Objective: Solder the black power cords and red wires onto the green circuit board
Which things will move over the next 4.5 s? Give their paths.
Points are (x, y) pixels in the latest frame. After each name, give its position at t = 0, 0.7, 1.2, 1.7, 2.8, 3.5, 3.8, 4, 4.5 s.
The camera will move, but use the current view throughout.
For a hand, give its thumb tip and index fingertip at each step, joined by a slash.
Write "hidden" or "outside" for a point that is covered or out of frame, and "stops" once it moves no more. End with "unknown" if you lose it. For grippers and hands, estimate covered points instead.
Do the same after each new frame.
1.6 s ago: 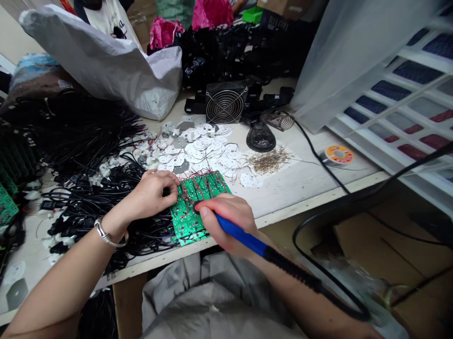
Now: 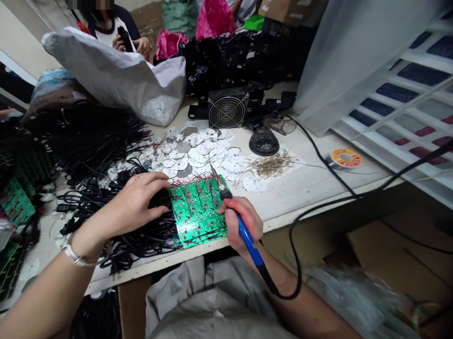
blue soldering iron: (241, 226) (242, 228) (242, 228) (241, 229) (240, 227) (240, 230) (237, 224) (239, 223) (237, 218)
left hand: (169, 205)/(171, 192) (151, 181)/(147, 185) (157, 184)/(160, 179) (171, 201)/(171, 201) (166, 202)/(166, 205) (167, 207)/(167, 211) (166, 212)/(166, 217) (163, 212)/(162, 218) (145, 130)/(142, 125)

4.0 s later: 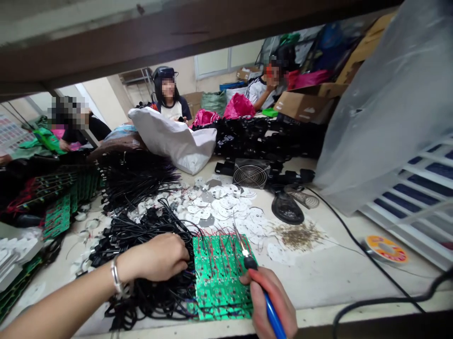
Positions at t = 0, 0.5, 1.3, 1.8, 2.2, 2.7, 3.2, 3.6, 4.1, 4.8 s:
blue soldering iron: (267, 301) (264, 293) (265, 303) (222, 290) (216, 309) (253, 337) (257, 328) (250, 318) (248, 316) (248, 321)
black power cord: hidden (155, 181) (169, 215) (172, 217) (169, 217) (168, 214) (171, 212) stops
left hand: (185, 261)/(181, 267) (179, 174)/(177, 170) (180, 232)/(184, 232) (188, 259)/(191, 262) (187, 275)/(193, 279) (189, 246)/(189, 253) stops
right hand: (253, 283)/(249, 274) (253, 282)/(249, 271) (252, 283)/(247, 272) (205, 265)/(203, 256) (204, 275)/(200, 278) (234, 301)/(226, 285) (231, 289)/(224, 284) (227, 281)/(219, 278) (225, 280)/(217, 277) (223, 283)/(216, 280)

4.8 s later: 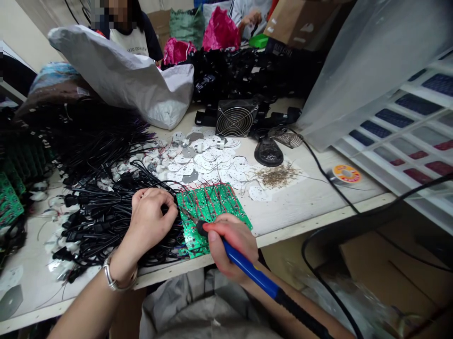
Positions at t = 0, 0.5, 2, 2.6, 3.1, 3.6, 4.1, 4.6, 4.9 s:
blue soldering iron: (238, 258) (243, 261) (236, 253) (233, 250) (268, 236) (274, 229) stops
left hand: (172, 204)/(173, 211) (172, 205)/(172, 212) (172, 203)/(172, 210) (172, 203)/(172, 209) (172, 204)/(172, 210) (173, 204)/(172, 209) (172, 204)/(172, 210) (172, 206)/(172, 210) (144, 151)/(141, 154)
right hand: (212, 231)/(204, 231) (216, 232)/(208, 231) (211, 228)/(204, 227) (209, 226)/(202, 226) (250, 214)/(249, 205) (259, 213)/(262, 204) stops

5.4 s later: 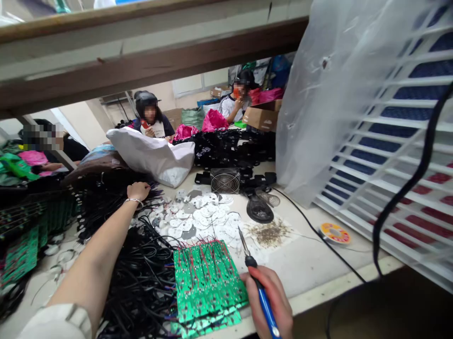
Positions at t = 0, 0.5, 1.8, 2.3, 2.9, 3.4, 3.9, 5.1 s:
blue soldering iron: (263, 298) (269, 310) outside outside outside outside outside outside
black power cord: (134, 196) (134, 227) (159, 244) (160, 244) (160, 242) (160, 239) stops
left hand: (151, 183)/(148, 180) (147, 243)/(147, 246) (189, 329)/(196, 333) (190, 322)/(191, 328) (185, 308)/(185, 315) (184, 282)/(184, 288) (185, 282)/(183, 288) (185, 284)/(183, 292)
right hand: (250, 282)/(248, 272) (252, 285)/(247, 275) (203, 334)/(202, 324) (200, 324)/(199, 323) (205, 309)/(201, 313) (238, 336)/(228, 337) (223, 322)/(218, 329) (235, 317)/(229, 321)

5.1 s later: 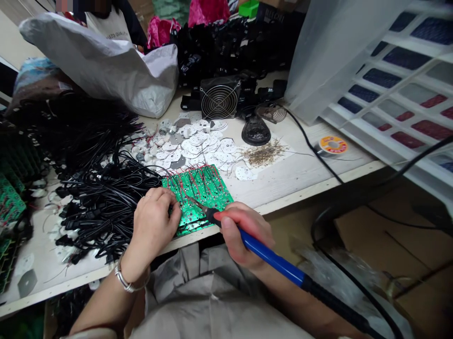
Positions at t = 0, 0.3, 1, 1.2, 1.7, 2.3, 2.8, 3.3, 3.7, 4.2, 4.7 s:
blue soldering iron: (260, 249) (260, 246) (251, 244) (247, 242) (242, 238) (267, 228) (252, 217) (250, 213) stops
right hand: (224, 218)/(218, 221) (224, 217)/(218, 220) (218, 217)/(211, 221) (214, 216)/(208, 220) (211, 214)/(208, 221) (230, 204)/(223, 206) (234, 197)/(230, 192) unknown

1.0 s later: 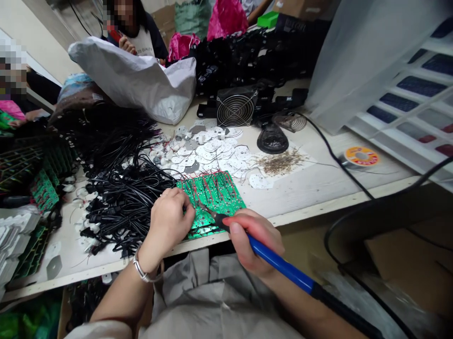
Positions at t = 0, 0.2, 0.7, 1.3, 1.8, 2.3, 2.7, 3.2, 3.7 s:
blue soldering iron: (266, 253) (262, 250) (256, 246) (284, 239) (267, 226) (265, 222) stops
right hand: (232, 223)/(225, 226) (228, 221)/(222, 225) (225, 219)/(222, 226) (245, 211)/(237, 212) (248, 205)/(244, 199) unknown

